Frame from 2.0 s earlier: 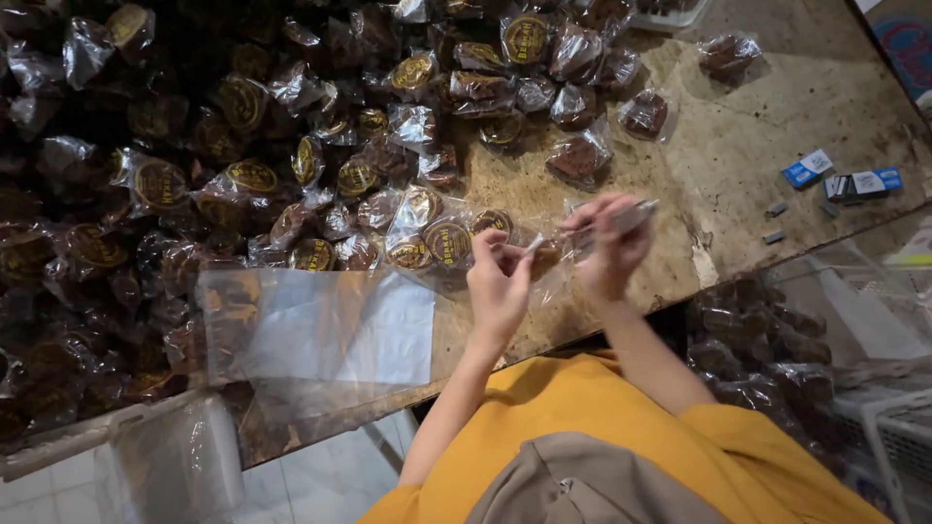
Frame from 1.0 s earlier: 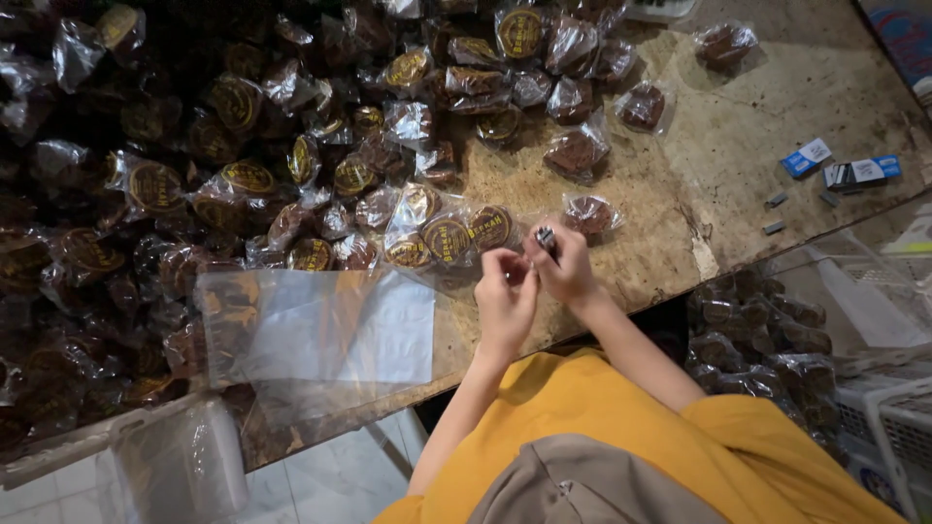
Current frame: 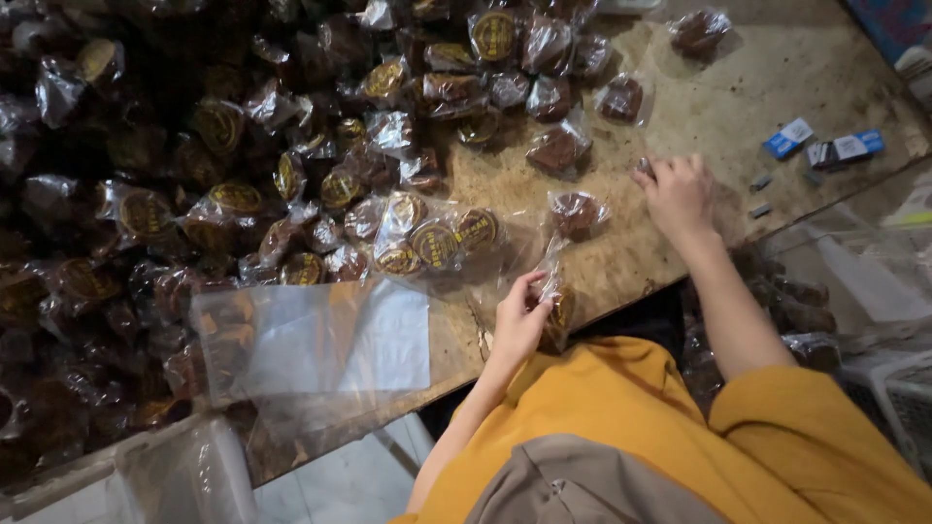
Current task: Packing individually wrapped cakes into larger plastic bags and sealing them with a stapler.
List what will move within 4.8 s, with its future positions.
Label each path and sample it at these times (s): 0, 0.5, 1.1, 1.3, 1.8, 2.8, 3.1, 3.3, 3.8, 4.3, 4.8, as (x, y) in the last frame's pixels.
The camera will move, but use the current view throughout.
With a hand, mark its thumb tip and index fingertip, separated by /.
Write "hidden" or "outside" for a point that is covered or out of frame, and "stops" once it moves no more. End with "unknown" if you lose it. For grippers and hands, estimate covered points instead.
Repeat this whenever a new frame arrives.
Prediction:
metal stapler with pink tips: (647, 169) (681, 179) (681, 179) (681, 179) (681, 179) (681, 179) (681, 179) (668, 180) (645, 208) (573, 257) (657, 177)
wrapped brown cake: (555, 310) (595, 104) (634, 134) stops
wrapped brown cake: (558, 148) (558, 148) (526, 182) (519, 226) (521, 277) (543, 304) (528, 286) (518, 282) (530, 268) (546, 299) (555, 299)
left hand: (548, 304)/(544, 273) (541, 287)/(536, 268) (543, 253)/(513, 215) (534, 239)/(520, 228) (510, 241)/(477, 217) (535, 284)/(531, 276) (522, 290)/(518, 290) (507, 273)/(502, 275) (534, 273)/(528, 275) (551, 296)/(547, 298) (540, 292)/(536, 292)
right hand: (632, 174)/(652, 165) (600, 97)/(606, 94) (530, 194)/(540, 195) (542, 231)/(540, 216) (528, 248)/(535, 228) (532, 277)/(542, 277) (602, 210)/(617, 207) (654, 193)/(682, 170) (664, 193)/(633, 209) (559, 252)/(559, 269) (653, 188)/(664, 170)

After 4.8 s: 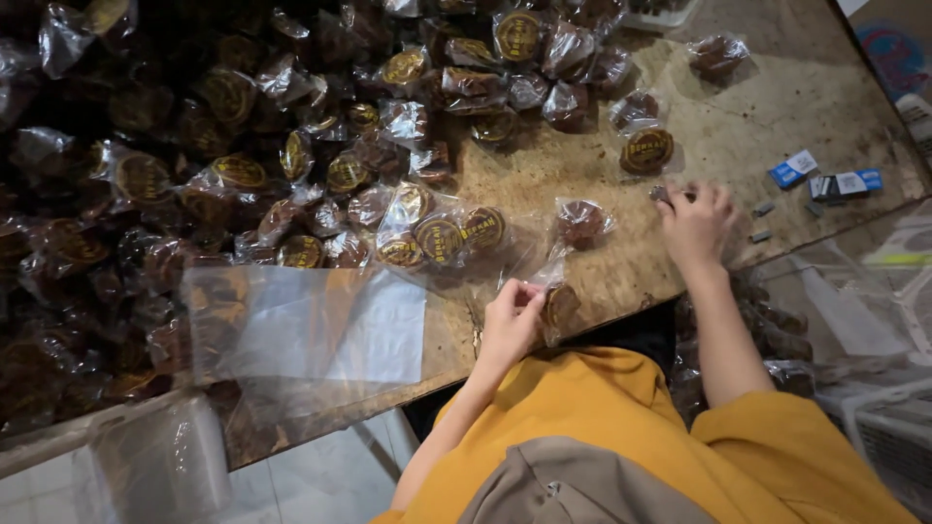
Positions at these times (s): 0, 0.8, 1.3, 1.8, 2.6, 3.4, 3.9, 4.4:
metal stapler with pink tips: (664, 194) (695, 201) stops
wrapped brown cake: (566, 106) (573, 91) (575, 208) (555, 275) (490, 289) (478, 278) (458, 274) (456, 275)
clear plastic bag filled with cakes: (441, 236) (445, 240) (444, 234) (446, 246) (448, 257) (452, 251) (448, 244) (441, 244)
left hand: (539, 296)/(535, 295) (534, 303)/(534, 300) (542, 284)/(539, 281) (568, 309)/(580, 285) (567, 349)/(538, 354) (556, 337)/(490, 276) (546, 332)/(476, 276) (534, 326)/(478, 275)
right hand: (658, 204)/(669, 188) (545, 94)/(585, 92) (558, 217)/(585, 186) (551, 284)/(545, 268) (499, 305)/(518, 264) (504, 317)/(518, 307) (506, 316)/(511, 310) (517, 262)/(512, 252)

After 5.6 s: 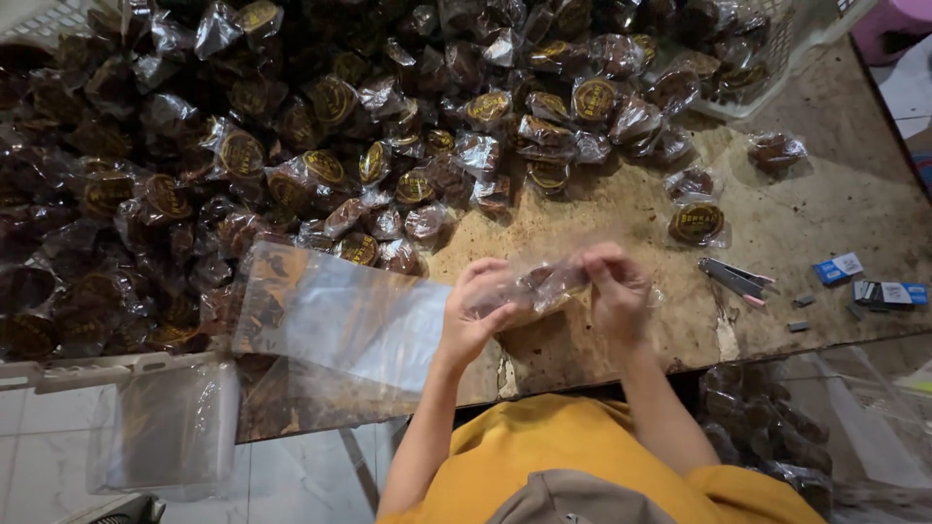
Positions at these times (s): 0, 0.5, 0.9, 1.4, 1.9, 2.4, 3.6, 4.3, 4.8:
metal stapler with pink tips: (734, 279) (734, 279) (734, 279) (734, 279) (734, 279) (734, 279) (565, 298) (547, 326) (571, 245)
clear plastic bag filled with cakes: (532, 288) (506, 269) (520, 291) (537, 287) (536, 307) (546, 293) (536, 295) (530, 303) (479, 299)
left hand: (522, 305)/(514, 275) (514, 265)/(503, 233) (505, 256)/(532, 245) (532, 290)/(534, 268) (526, 301)/(527, 293) (521, 309)/(517, 308) (524, 328)/(519, 331) (522, 349)/(515, 350) (451, 286)/(448, 300)
right hand: (589, 261)/(587, 263) (533, 278)/(532, 282) (534, 287)/(524, 276) (551, 267)/(549, 260) (553, 290)/(555, 272) (584, 284)/(573, 260) (584, 309)/(546, 299) (522, 315)/(531, 329) (558, 250)/(567, 236)

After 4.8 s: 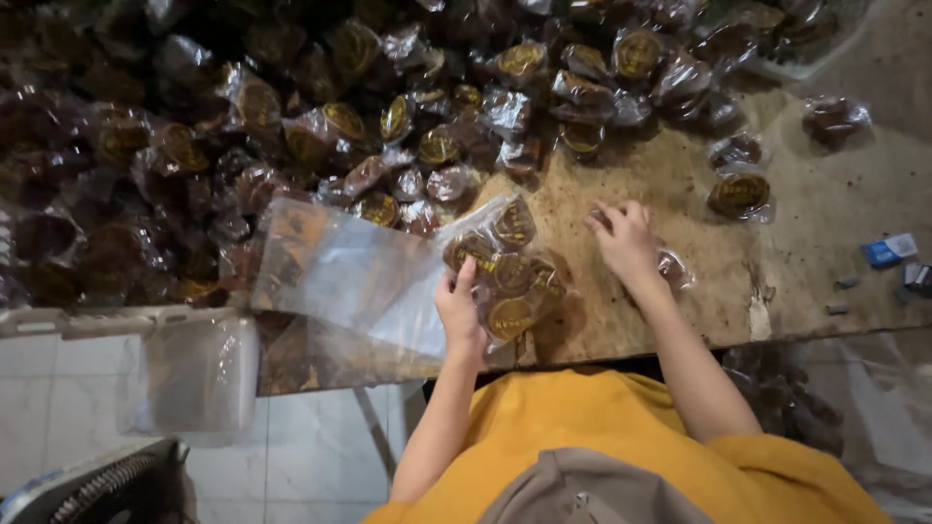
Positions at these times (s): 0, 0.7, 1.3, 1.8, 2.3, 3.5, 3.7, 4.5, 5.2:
metal stapler with pink tips: (600, 217) (603, 227) (603, 227) (603, 227) (612, 247) (723, 216) stops
bunch of wrapped cakes: (684, 73) (684, 73) (684, 73) (570, 81) (538, 169) stops
clear plastic bag: (357, 279) (357, 279) (357, 279) (357, 279) (357, 279) (357, 279) (385, 283) (385, 281) (383, 290)
wrapped brown cake: hidden hidden hidden hidden (541, 218) (541, 218) (541, 218) (569, 197) (553, 345)
wrapped brown cake: hidden hidden hidden hidden hidden (544, 290) (593, 273) (597, 261) (600, 247)
left hand: (474, 255)/(470, 269) (537, 325)/(520, 278) (517, 299)/(514, 282) (521, 289)/(531, 263) (509, 304)/(505, 267) (512, 325)/(496, 294) (479, 335)/(480, 312) (478, 310)/(470, 313) (505, 328)/(508, 317)
right hand: (586, 222)/(597, 207) (819, 291)/(822, 283) outside (561, 21)/outside (576, 271)/(583, 245) (529, 321)/(538, 283) (575, 285)/(593, 263) (557, 226)/(568, 213) (550, 329)/(521, 309)

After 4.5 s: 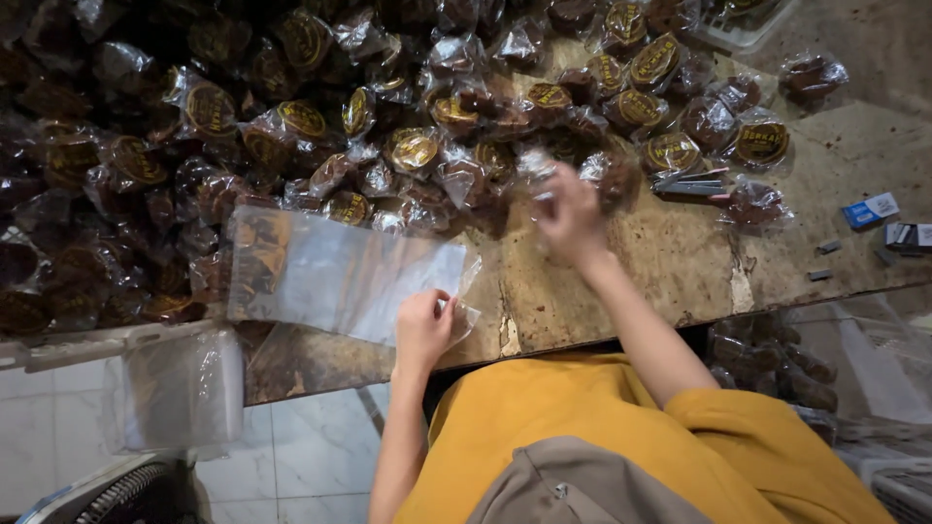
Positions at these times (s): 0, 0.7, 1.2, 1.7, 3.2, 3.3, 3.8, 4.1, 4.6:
clear plastic bag: (364, 277) (361, 287) (399, 290) (443, 287) (447, 278) (447, 277) (446, 284) (443, 280) (455, 276)
wrapped brown cake: (539, 178) (532, 328) (528, 313) (497, 289) (472, 281) (471, 280) (467, 282) (457, 282) (462, 276)
wrapped brown cake: (567, 241) (568, 227) (568, 227) (568, 227) (603, 267) (604, 285) (521, 276) (526, 271) (504, 275)
left hand: (455, 300)/(447, 303) (482, 315)/(484, 305) (492, 318)/(506, 280) (539, 329)/(578, 307) (528, 299)/(528, 267) (528, 298)/(528, 267) (530, 292)/(524, 257) (509, 268)/(511, 241) (562, 304)/(554, 295)
right hand: (526, 209)/(535, 195) (522, 314)/(495, 296) (516, 307)/(503, 287) (511, 287)/(513, 267) (600, 305)/(581, 267) (603, 320)/(582, 281) (533, 288)/(538, 259) (519, 288)/(530, 259) (520, 285)/(530, 268)

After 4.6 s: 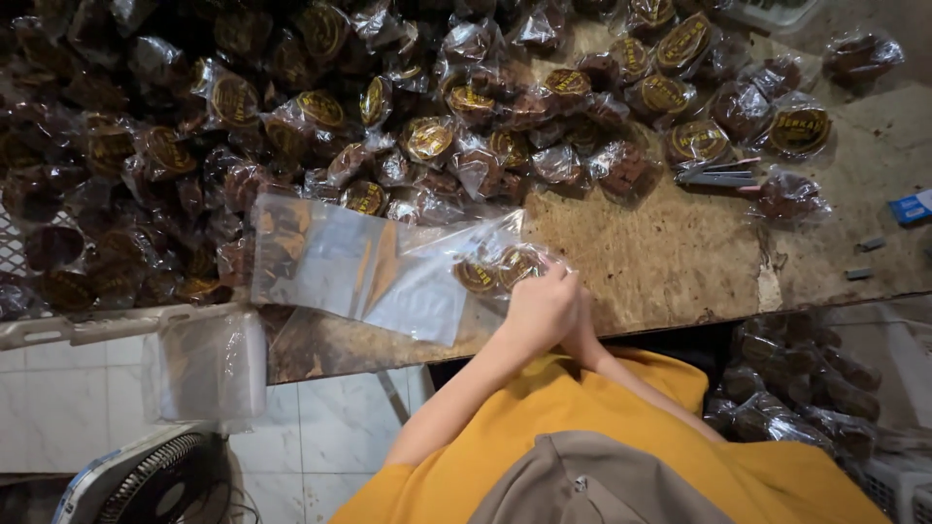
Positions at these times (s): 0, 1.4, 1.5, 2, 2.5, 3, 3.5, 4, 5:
clear plastic bag: (469, 265) (458, 276) (456, 273) (462, 263) (481, 245) (481, 245) (479, 253) stops
wrapped brown cake: (518, 265) (518, 235) (514, 233) (500, 221) (486, 218) stops
wrapped brown cake: (698, 143) (698, 143) (698, 143) (698, 143) (683, 156) (610, 193) (640, 268) (545, 282) (505, 263)
left hand: (577, 296)/(569, 287) (529, 252)/(536, 220) (529, 253)/(535, 219) (527, 257)/(526, 218) (489, 183)/(460, 143) (573, 255)/(582, 235) (553, 271)/(556, 264) (541, 294)/(553, 264) (552, 334)/(578, 291)
right hand: (536, 276)/(547, 259) (540, 252)/(541, 248) (539, 260)/(539, 255) (550, 266)/(535, 254) (658, 180)/(699, 141) (616, 185)/(622, 172) (646, 271)/(627, 242) (551, 285)/(557, 262) (518, 293)/(536, 253)

